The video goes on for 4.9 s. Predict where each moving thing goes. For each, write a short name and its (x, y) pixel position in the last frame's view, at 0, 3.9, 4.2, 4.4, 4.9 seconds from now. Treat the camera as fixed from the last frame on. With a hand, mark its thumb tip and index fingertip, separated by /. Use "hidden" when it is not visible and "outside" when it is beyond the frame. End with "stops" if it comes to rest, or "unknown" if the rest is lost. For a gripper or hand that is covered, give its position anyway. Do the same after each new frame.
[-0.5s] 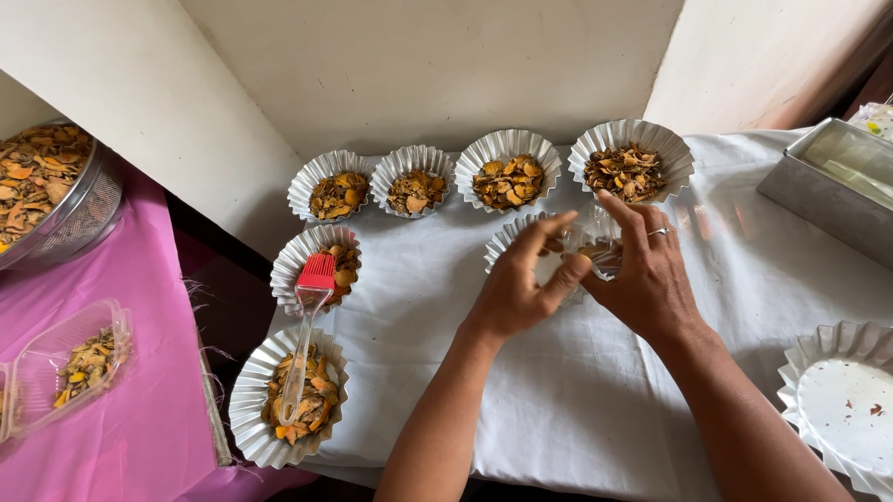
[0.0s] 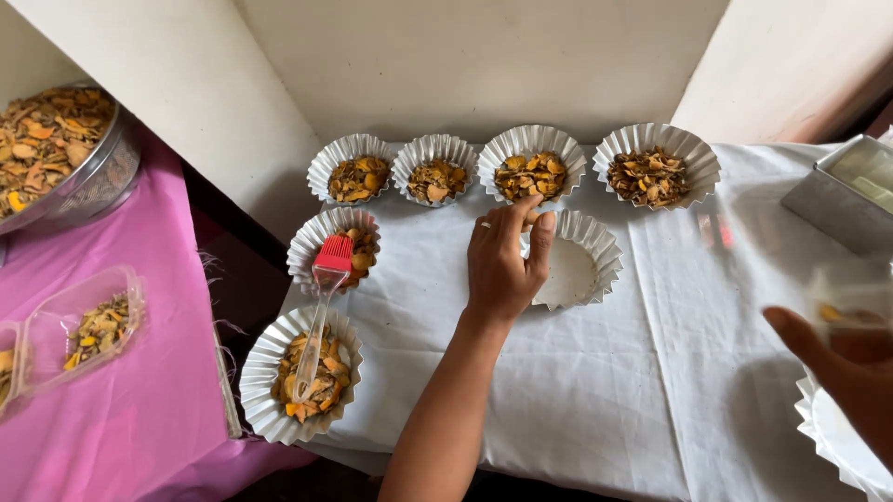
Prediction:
clear plastic bag of dried slices: (854, 310) (892, 394) stops
fluted metal tin: (569, 261) (568, 260) (603, 261) (644, 270) (652, 272)
left hand: (548, 221)/(540, 201) (521, 232)/(511, 229) (551, 245)/(548, 246) (576, 261)/(579, 240) (463, 318)/(444, 310)

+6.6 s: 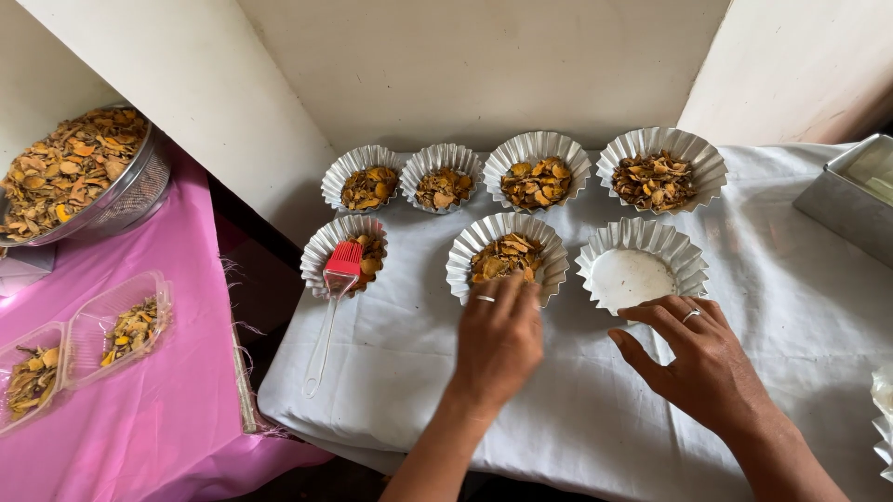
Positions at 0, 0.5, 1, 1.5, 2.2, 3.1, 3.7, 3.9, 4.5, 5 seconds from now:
red silicone brush with clear handle: (331, 310) (331, 300) (311, 294) (512, 404) (363, 245) (448, 236) (476, 278) (524, 289) (455, 253) (444, 223)
dried turmeric slice: hidden hidden hidden hidden hidden (603, 217) (607, 227) (587, 230) (640, 240) (642, 247)
left hand: (528, 300)/(531, 282) (333, 295)/(314, 297) (318, 320)/(306, 312) (472, 449)/(487, 390) (406, 219)/(413, 203) (494, 222)/(505, 197) (527, 256)/(523, 220) (564, 265)/(565, 236) (496, 230)/(498, 208) (480, 215)/(490, 221)
right hand: (614, 336)/(621, 318) (610, 339)/(617, 320) (597, 355)/(601, 329) (578, 378)/(557, 351) (510, 268)/(502, 244) (610, 228)/(603, 210) (625, 228)/(612, 217) (609, 240)/(596, 230) (654, 241)/(644, 230) (585, 287)/(600, 257)

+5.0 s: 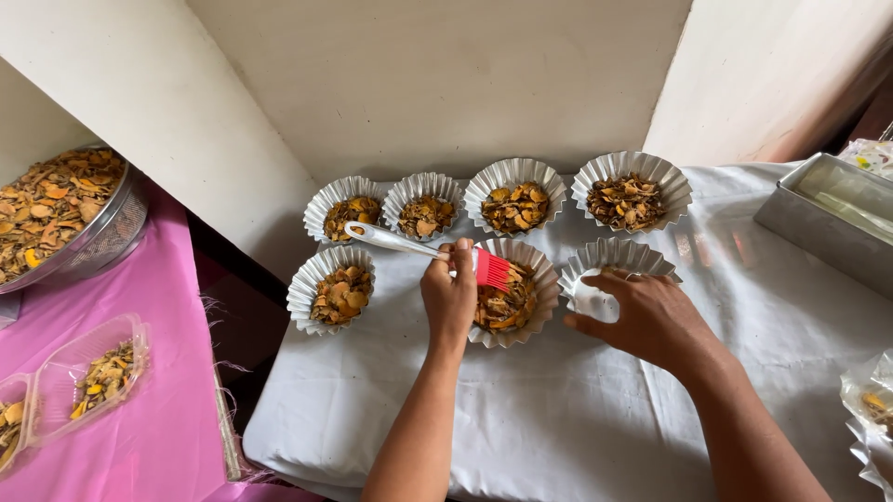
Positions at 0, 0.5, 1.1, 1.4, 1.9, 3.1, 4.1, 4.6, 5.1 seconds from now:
red silicone brush with clear handle: (430, 252) (424, 261) (421, 263) (431, 291) (420, 276) (428, 272) (472, 293) (426, 278) (436, 275)
dried turmeric slice: hidden hidden hidden (543, 275) (623, 275) (638, 318) stops
dried turmeric slice: hidden hidden hidden hidden hidden hidden (567, 270) (651, 300) (651, 300)
left hand: (465, 244)/(475, 248) (459, 245)/(470, 242) (456, 246)/(466, 241) (475, 267)/(488, 253) (459, 257)/(465, 243) (468, 252)/(473, 241) (507, 272)/(516, 259) (467, 255)/(473, 241) (478, 255)/(483, 242)
right hand: (572, 310)/(583, 279) (530, 321)/(524, 299) (542, 302)/(538, 291) (545, 287)/(552, 255) (624, 270)/(624, 250) (546, 340)/(543, 334) (578, 264)/(571, 260) (555, 303)/(543, 286) (539, 306)/(529, 298)

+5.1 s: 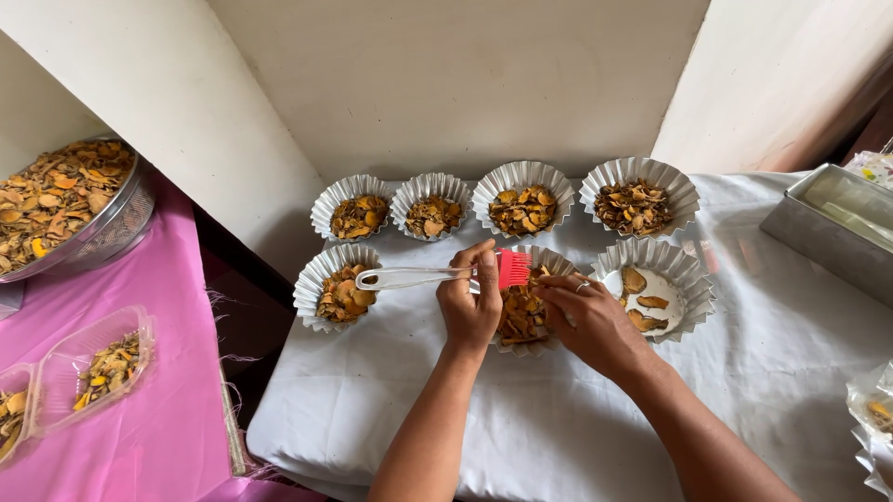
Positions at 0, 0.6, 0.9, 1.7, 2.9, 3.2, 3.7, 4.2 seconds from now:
red silicone brush with clear handle: (445, 273) (469, 277) (493, 294) (444, 275) (481, 281) (442, 273) stops
dried turmeric slice: hidden (558, 280) (570, 275) (664, 283) stops
dried turmeric slice: hidden hidden hidden hidden (559, 287) (637, 281) (672, 307) (672, 307)
left hand: (488, 254)/(492, 242) (501, 259)/(510, 253) (527, 274)/(533, 264) (484, 253)/(489, 241) (511, 268)/(520, 263) (482, 258)/(491, 252) stops
right hand: (545, 307)/(535, 298) (562, 286)/(565, 266) (566, 283)/(571, 258) (504, 347)/(509, 336) (555, 287)/(567, 277) (624, 279)/(622, 273) (534, 326)/(538, 317) (554, 304)/(542, 297)

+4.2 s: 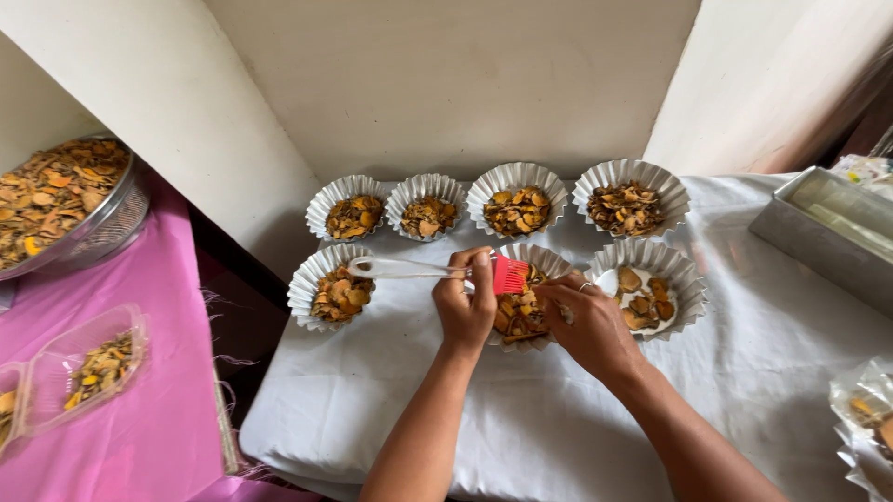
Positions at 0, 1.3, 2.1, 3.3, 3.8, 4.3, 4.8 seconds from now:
red silicone brush with clear handle: (441, 271) (431, 272) (427, 271) (420, 265) (420, 265) (446, 271) (422, 269)
left hand: (480, 257)/(490, 254) (472, 256)/(482, 252) (469, 255)/(479, 251) (463, 250)/(471, 246) (464, 250)/(472, 247) (483, 258)/(491, 256) (466, 255)/(475, 250)
right hand: (547, 305)/(535, 298) (538, 302)/(537, 289) (520, 299)/(524, 280) (545, 294)/(548, 286) (529, 310)/(529, 297) (535, 277)/(530, 271) (637, 280)/(638, 290)

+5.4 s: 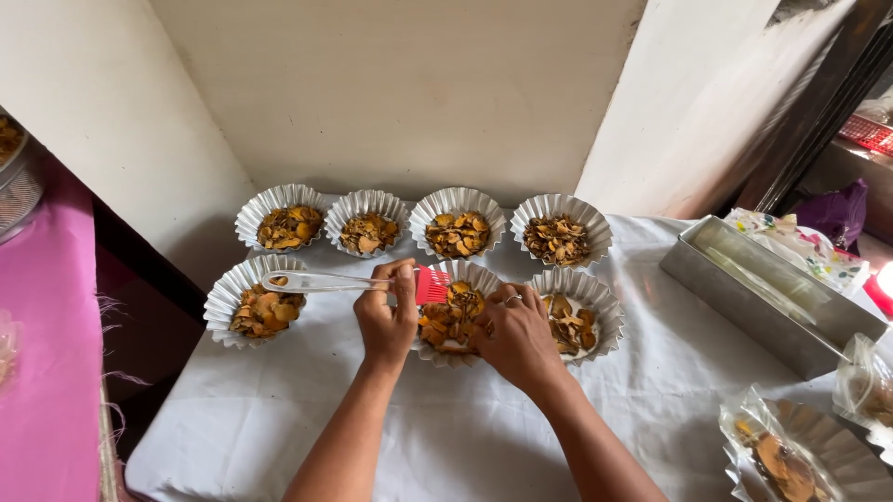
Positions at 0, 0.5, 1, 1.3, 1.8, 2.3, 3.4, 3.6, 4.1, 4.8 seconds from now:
dried turmeric slice: hidden (471, 293) (542, 306) (544, 303) (544, 303) hidden hidden hidden hidden hidden
dried turmeric slice: hidden hidden hidden hidden hidden hidden hidden hidden (450, 286) (471, 289)
right hand: (479, 332)/(484, 330) (478, 299)/(476, 296) (523, 307)/(529, 303) (462, 344)/(477, 331) (471, 336)/(476, 330) (467, 301)/(466, 292) (469, 311)/(469, 298) (430, 335)/(446, 310) (457, 305)/(458, 295) (465, 287)/(469, 285)

